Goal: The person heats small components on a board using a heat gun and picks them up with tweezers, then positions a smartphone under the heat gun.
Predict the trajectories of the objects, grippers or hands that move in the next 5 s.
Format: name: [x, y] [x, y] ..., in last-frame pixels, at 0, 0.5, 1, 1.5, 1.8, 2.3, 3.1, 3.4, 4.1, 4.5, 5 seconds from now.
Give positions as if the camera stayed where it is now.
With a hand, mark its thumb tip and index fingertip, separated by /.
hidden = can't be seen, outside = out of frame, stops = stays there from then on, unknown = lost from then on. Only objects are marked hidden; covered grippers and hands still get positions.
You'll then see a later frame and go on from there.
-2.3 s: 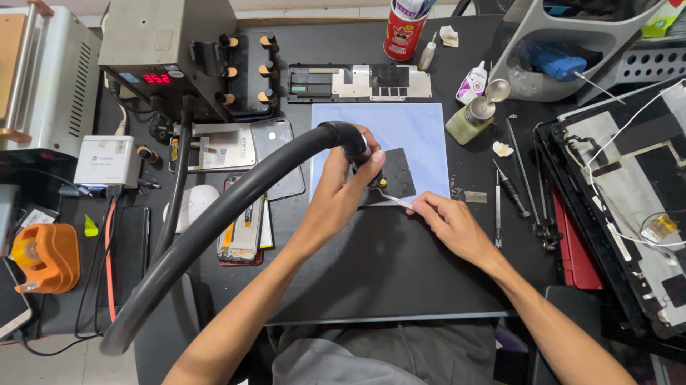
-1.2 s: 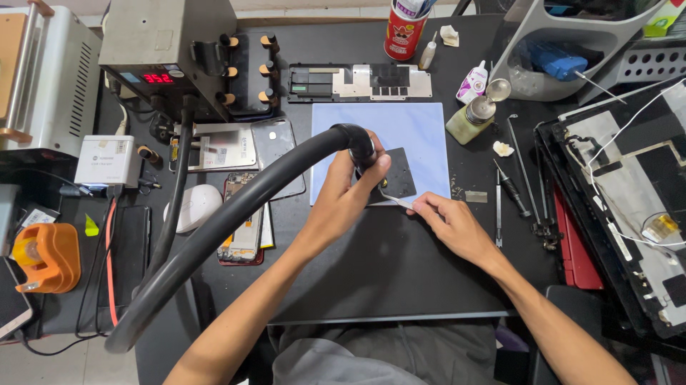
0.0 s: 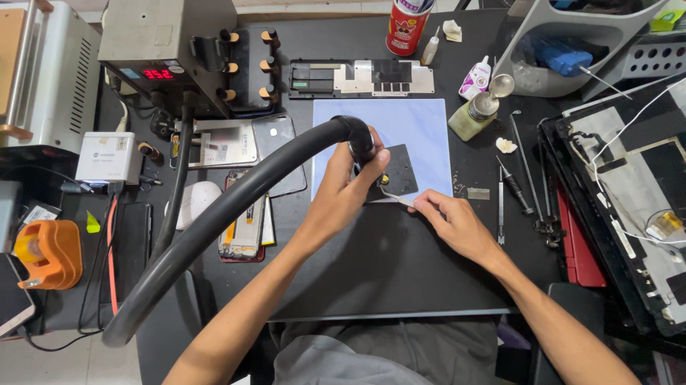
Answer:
right hand: [418, 204]/[414, 208] [418, 205]/[415, 210] [418, 205]/[415, 210] [417, 204]/[414, 209] [417, 204]/[413, 208] [418, 203]/[414, 208] [417, 205]/[414, 209] [417, 205]/[414, 208] [422, 202]/[419, 207] [430, 197]/[425, 200] [431, 196]/[427, 199]

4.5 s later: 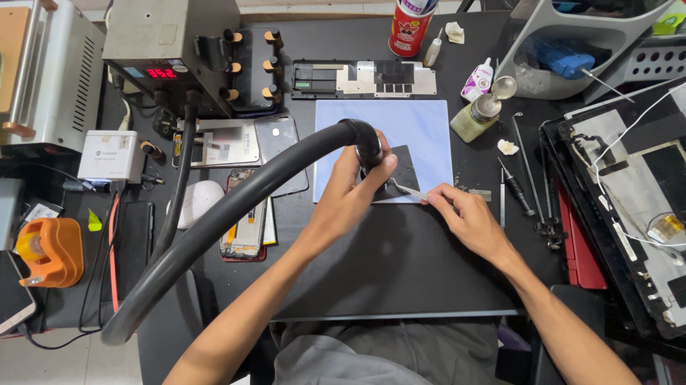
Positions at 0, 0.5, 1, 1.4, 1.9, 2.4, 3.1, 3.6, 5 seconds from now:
black hot air gun with hose: [368, 147] [363, 147] [354, 138] [358, 142] [362, 144] [317, 119] [226, 104] stops
curved metal tweezers: [418, 194] [419, 193] [415, 200] [410, 202] [410, 200] [423, 191] [419, 195] [448, 177] [418, 198]
left hand: [393, 161]/[387, 153] [390, 159]/[384, 148] [381, 151]/[375, 143] [385, 153]/[379, 144] [388, 157]/[383, 146] [339, 121]/[329, 107] [203, 84]/[192, 74] stops
right hand: [432, 197]/[428, 201] [434, 196]/[430, 200] [427, 203]/[423, 208] [422, 205]/[419, 208] [423, 201]/[418, 210] [441, 196]/[435, 201] [430, 205]/[434, 197] [459, 186]/[462, 175] [439, 215]/[434, 203]

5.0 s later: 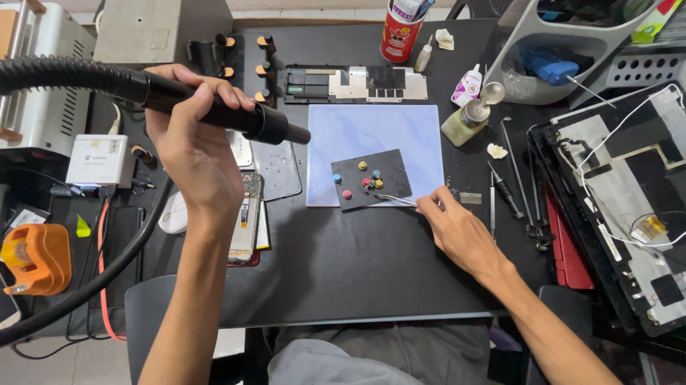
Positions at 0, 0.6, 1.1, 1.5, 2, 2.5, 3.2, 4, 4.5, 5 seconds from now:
black hot air gun with hose: [223, 111] [223, 110] [285, 116] [348, 158] [374, 122] [312, 3] [215, 53] stops
curved metal tweezers: [407, 201] [420, 195] [447, 172] stops
left hand: [200, 90]/[189, 78] [200, 90]/[187, 77] [287, 105]/[269, 90] [346, 164]/[352, 131] [314, 243]/[334, 190] [58, 258]/[88, 256] [115, 300]/[124, 327] [263, 239]/[254, 244] [360, 201]/[340, 159] [360, 215]/[344, 142]
right hand: [428, 217]/[423, 206] [434, 203]/[435, 195] [451, 187]/[460, 184] [435, 217]/[388, 235] [380, 186]/[370, 193] [285, 88]/[291, 88] [224, 135]/[226, 132] [239, 159]/[238, 140] [436, 131]/[429, 126] [416, 161]/[413, 147]

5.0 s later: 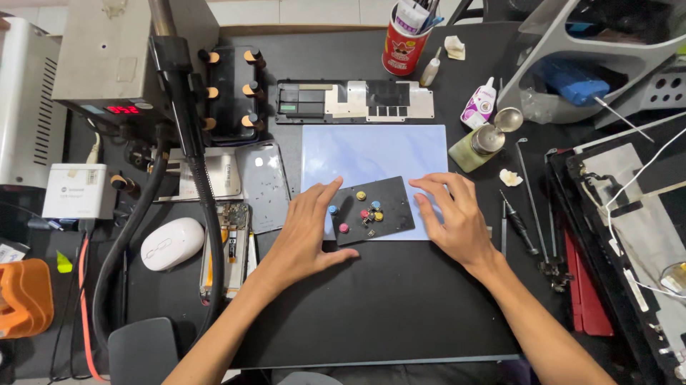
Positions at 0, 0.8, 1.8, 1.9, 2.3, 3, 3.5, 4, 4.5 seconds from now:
black board with colorful magnetic pegs: [371, 211] [371, 211] [368, 213] [368, 213] [361, 189] [317, 44] [318, 47] [315, 52] [317, 54]
left hand: [355, 257]/[336, 179] [344, 250]/[335, 180] [344, 255]/[343, 182] [342, 256]/[344, 184] [331, 228]/[304, 158] [342, 222]/[340, 196] [347, 223]/[346, 192] stops
right hand: [418, 198]/[414, 184] [418, 197]/[413, 185] [388, 246]/[375, 179] [389, 245]/[374, 176] [386, 223]/[371, 154] [343, 79]/[345, 16] [342, 80]/[338, 25] [346, 80]/[332, 31] [344, 87]/[351, 58]

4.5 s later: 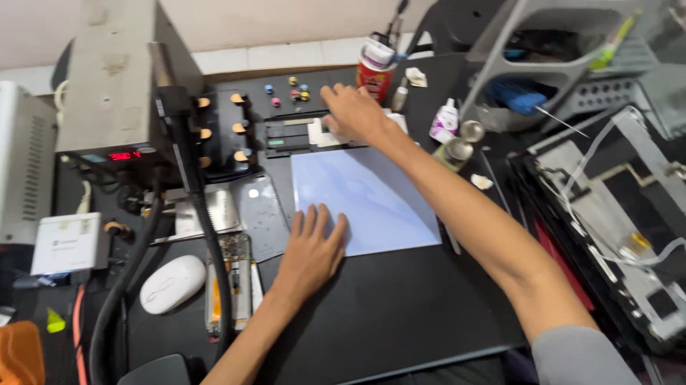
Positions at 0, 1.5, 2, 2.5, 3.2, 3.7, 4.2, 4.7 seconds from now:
long black and silver laptop cover panel: [334, 132] [338, 143] [329, 134] [399, 236] [644, 237] outside [683, 255] [683, 255]
left hand: [342, 246]/[340, 214] [296, 285]/[305, 265] [328, 275]/[335, 261] [376, 316]/[386, 309] [356, 271]/[363, 249] [373, 285]/[383, 256] [376, 290]/[383, 264] [364, 286]/[381, 266]
right hand: [326, 123]/[329, 98] [343, 146]/[335, 116] [336, 118]/[331, 110] [394, 207]/[391, 189] [538, 258]/[577, 198] [592, 217]/[666, 183] [593, 212]/[639, 203] [472, 264]/[472, 247]

